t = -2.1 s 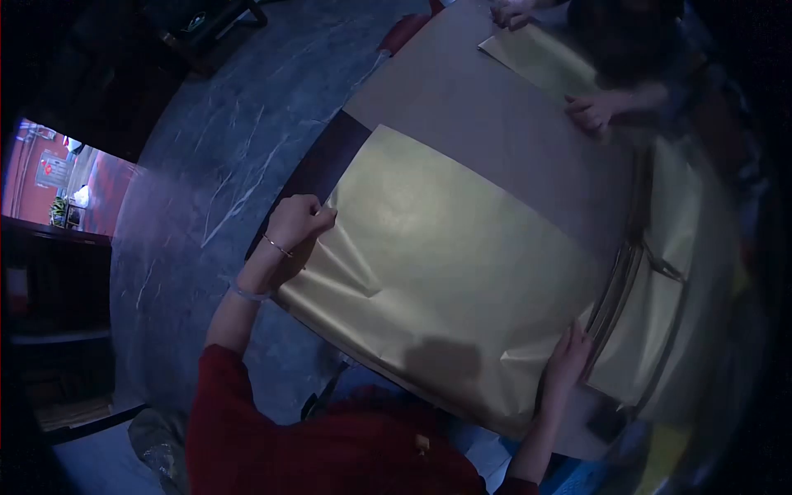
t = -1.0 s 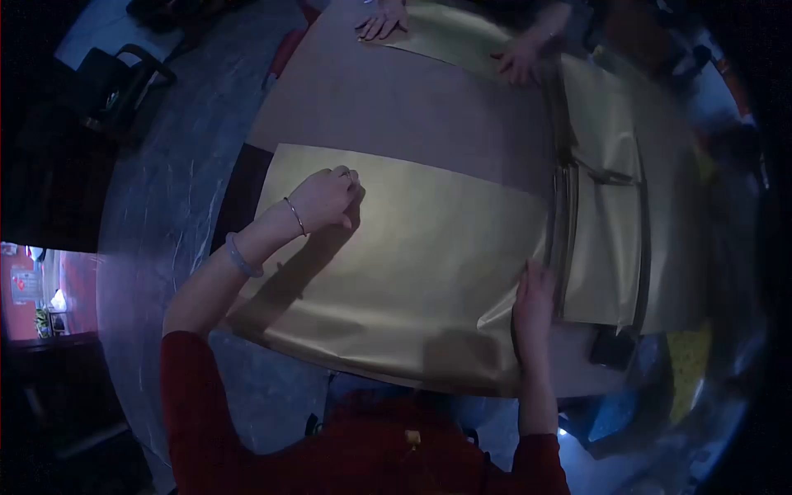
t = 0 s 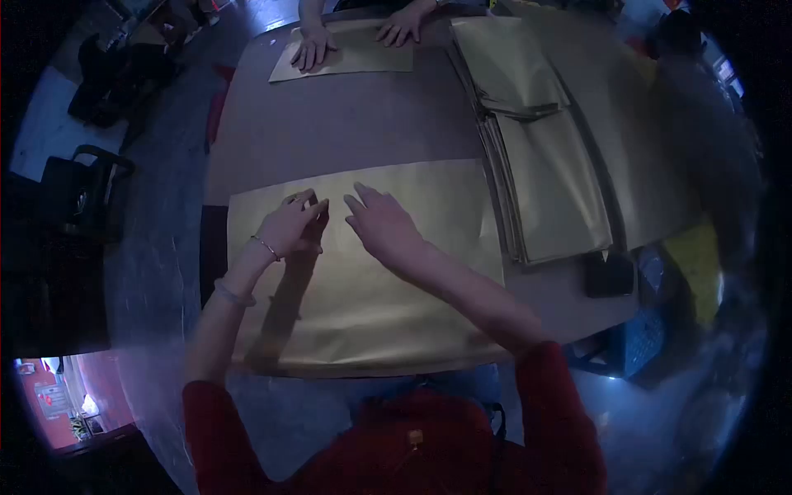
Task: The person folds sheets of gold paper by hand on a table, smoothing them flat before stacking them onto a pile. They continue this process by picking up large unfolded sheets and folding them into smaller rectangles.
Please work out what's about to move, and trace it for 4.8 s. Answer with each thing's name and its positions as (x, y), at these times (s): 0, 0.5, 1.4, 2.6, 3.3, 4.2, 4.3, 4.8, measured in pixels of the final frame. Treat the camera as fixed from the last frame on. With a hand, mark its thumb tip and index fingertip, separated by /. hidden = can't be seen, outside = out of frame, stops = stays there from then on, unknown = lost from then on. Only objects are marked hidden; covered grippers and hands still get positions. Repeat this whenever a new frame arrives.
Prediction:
large gold paper sheet: (365, 262) (351, 268) (337, 269) (343, 269) (338, 280) (329, 268) stops
left hand: (316, 252)/(324, 202) (319, 251)/(323, 204) (277, 211)/(251, 199) (256, 208)/(234, 199) (280, 213)/(259, 199) (358, 332)/(332, 301) (362, 332)/(341, 303) (359, 332)/(340, 306)
right hand: (351, 220)/(351, 198) (438, 189)/(451, 162) (432, 188)/(447, 162) (435, 186)/(452, 161) (432, 188)/(448, 162) (434, 184)/(451, 158) stops

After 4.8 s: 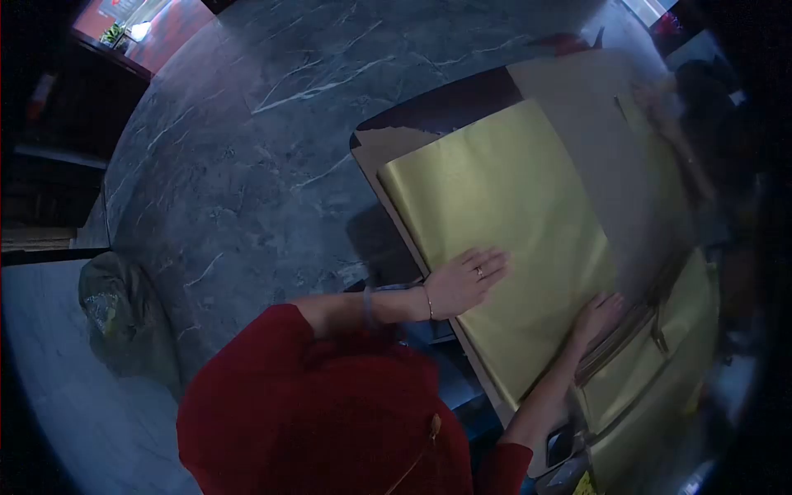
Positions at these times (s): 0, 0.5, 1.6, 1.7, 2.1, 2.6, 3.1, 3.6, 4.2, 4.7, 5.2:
left hand: (486, 296)/(505, 267) (475, 232)/(481, 194) (465, 230)/(473, 191) (464, 227)/(472, 189) (463, 231)/(470, 192) (403, 173)/(384, 164) (392, 174)/(378, 172) (392, 179)/(371, 179) stops

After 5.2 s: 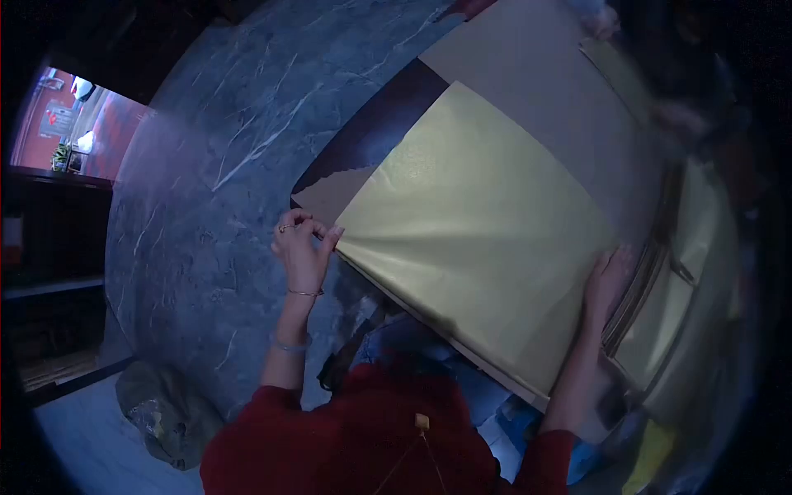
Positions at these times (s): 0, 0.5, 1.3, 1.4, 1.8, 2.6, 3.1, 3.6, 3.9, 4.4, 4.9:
large gold paper sheet: (476, 229) (478, 231) (482, 236) (482, 237) (512, 243) (495, 238) (489, 236) (509, 244) (509, 241) (504, 249) (510, 251)
left hand: (339, 232)/(321, 238) (343, 234)/(355, 203) (328, 240)/(412, 218) (328, 244)/(417, 221) (333, 250)/(412, 218) (349, 255)/(420, 281) (367, 262)/(413, 300) (375, 256)/(411, 299) (365, 268)/(411, 303) (334, 248)/(398, 287) (349, 262)/(409, 307)

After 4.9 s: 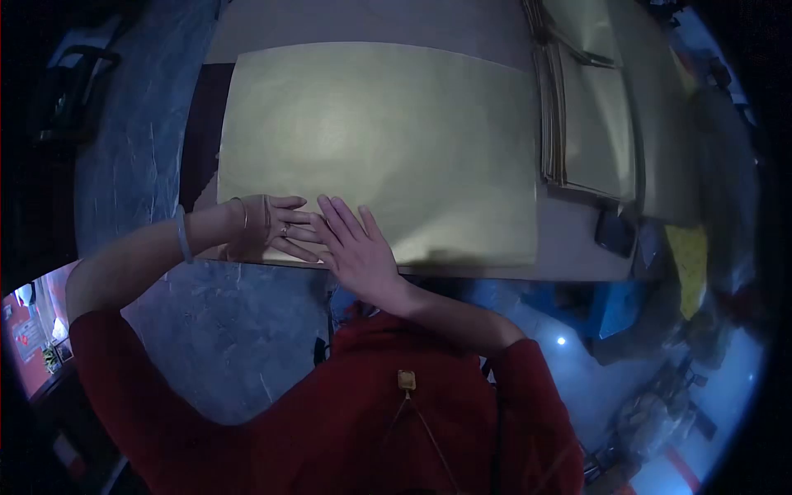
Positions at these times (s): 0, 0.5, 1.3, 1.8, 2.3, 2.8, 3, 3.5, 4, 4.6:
large gold paper sheet: (374, 151) (379, 148) (384, 150) (383, 151) (369, 148) (373, 145) (379, 148) (372, 157) (391, 155) (391, 152)
left hand: (251, 261)/(318, 263) (271, 254)/(316, 260) (276, 255)/(314, 257) (307, 256)/(308, 243) (307, 253)/(307, 240) (314, 258)/(304, 236) (321, 262)/(305, 235) (324, 261)/(303, 232) (318, 257)/(301, 231) (339, 259)/(307, 232)
right hand: (320, 256)/(315, 214) (521, 257)/(538, 242) (520, 254)/(523, 266) (518, 255)/(520, 267) (517, 254)/(523, 266) (521, 256)/(525, 266) (521, 258)/(524, 265) (520, 253)/(524, 265) (517, 259)/(525, 266) (519, 260)/(525, 260)

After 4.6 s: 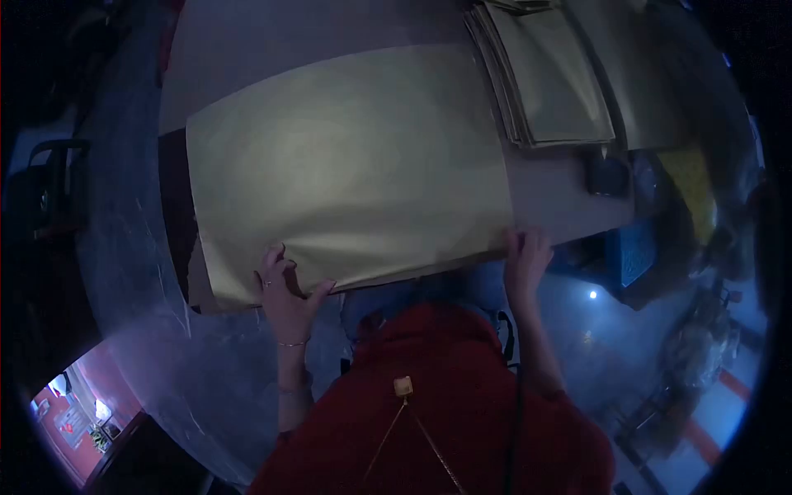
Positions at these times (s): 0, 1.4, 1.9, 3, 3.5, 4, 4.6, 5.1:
large gold paper sheet: (349, 167) (353, 170) (348, 165) (347, 169) (307, 173) (296, 176) stops
left hand: (330, 283)/(292, 266) (330, 281)/(293, 264) (327, 283)/(290, 267) (328, 282)/(291, 267) (329, 282)/(292, 267) (328, 283)/(278, 253) (237, 294)/(214, 304) (227, 301)/(228, 310)
right hand: (511, 234)/(518, 233) (422, 315)/(415, 276) (455, 306)/(465, 264) (494, 285)/(518, 244) (465, 218)/(471, 180) unknown

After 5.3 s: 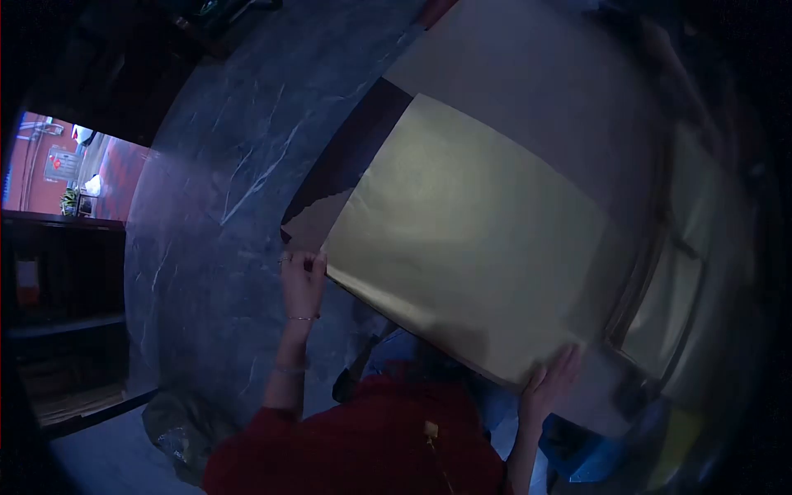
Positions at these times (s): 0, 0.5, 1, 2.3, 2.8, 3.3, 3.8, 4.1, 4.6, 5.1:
large gold paper sheet: (468, 235) (477, 239) (468, 246) (458, 253) (471, 244) (498, 250) (509, 257) (514, 259) hidden (569, 246)
left hand: (323, 258)/(314, 264) (322, 257)/(312, 261) (323, 258)/(311, 259) (456, 306)/(430, 265) (385, 272)/(335, 247) (347, 242)/(318, 226) (347, 219)/(333, 216) (363, 182)/(358, 183) unknown

